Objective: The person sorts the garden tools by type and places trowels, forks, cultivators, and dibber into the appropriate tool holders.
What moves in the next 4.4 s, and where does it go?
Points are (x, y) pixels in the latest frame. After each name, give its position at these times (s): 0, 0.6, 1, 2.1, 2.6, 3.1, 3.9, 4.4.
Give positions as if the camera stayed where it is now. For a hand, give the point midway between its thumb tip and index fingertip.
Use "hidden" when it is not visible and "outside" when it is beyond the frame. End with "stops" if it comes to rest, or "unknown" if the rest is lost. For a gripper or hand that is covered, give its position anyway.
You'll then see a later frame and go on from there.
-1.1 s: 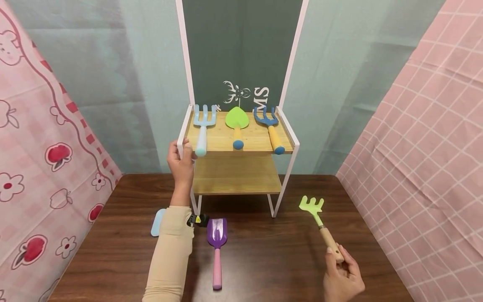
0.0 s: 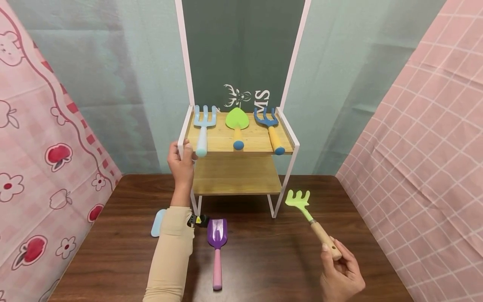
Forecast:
light green hand rake with wooden handle: (312, 222) (300, 219) (291, 216) (277, 197) (279, 183) (273, 175) (268, 174) (266, 174)
right hand: (339, 248) (325, 245) (315, 239) (297, 217) (297, 200) (288, 190) (279, 184) (276, 187)

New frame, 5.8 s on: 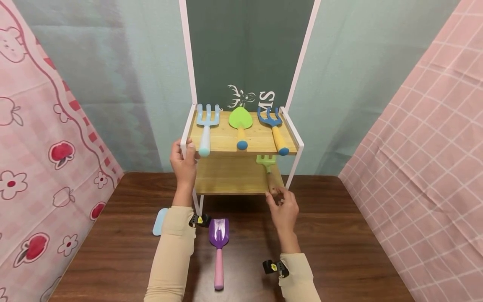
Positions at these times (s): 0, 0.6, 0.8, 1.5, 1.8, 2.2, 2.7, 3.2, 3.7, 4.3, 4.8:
right hand: (278, 192) (278, 198) (279, 201) (288, 195) (294, 188) (303, 173) (305, 158) (305, 149) (299, 147) stops

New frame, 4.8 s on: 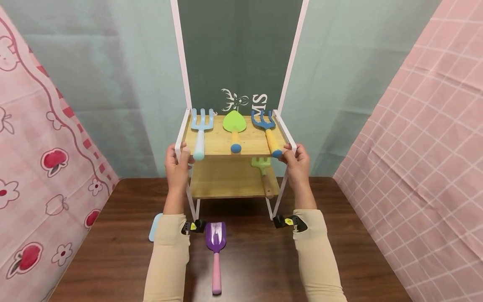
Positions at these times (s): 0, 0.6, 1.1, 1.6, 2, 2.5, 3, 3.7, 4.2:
left hand: (189, 146) (189, 151) (186, 160) (178, 174) (172, 194) (175, 220) (177, 230) (173, 241) (169, 250)

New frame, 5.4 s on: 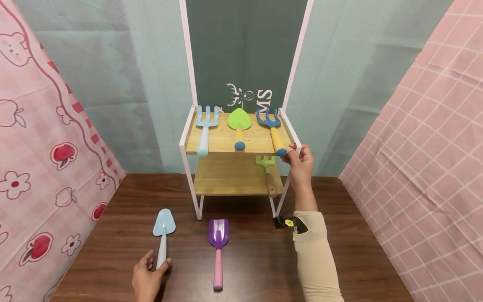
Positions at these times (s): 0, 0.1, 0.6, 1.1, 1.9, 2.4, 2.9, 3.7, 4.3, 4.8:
left hand: (161, 260) (161, 260) (163, 264) (160, 263) (155, 257) (154, 257) (152, 255) stops

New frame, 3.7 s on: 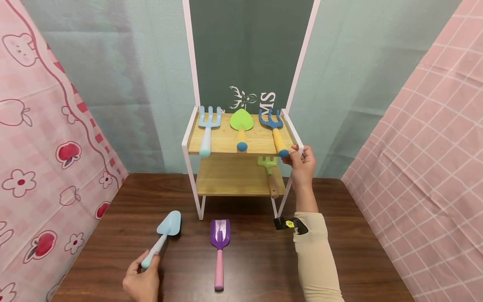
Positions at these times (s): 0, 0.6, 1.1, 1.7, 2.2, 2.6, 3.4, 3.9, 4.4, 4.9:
light blue trowel: (164, 237) (163, 234) (164, 230) (170, 229) (178, 228) (186, 225) (200, 216) (202, 205) (205, 195) (202, 185)
left hand: (153, 256) (152, 254) (153, 253) (158, 254) (164, 253) (173, 250) (189, 239) (195, 227) (197, 214) (197, 206)

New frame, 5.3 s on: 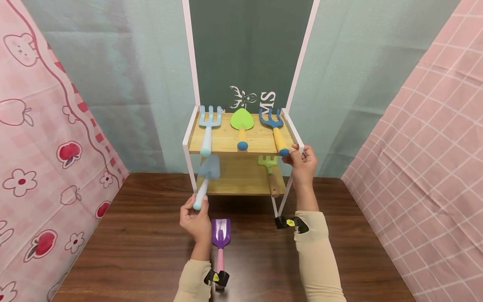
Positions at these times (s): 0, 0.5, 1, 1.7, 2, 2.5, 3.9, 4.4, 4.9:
left hand: (203, 200) (205, 197) (206, 193) (208, 194) (207, 194) (204, 198) (210, 231) (211, 244) (213, 253)

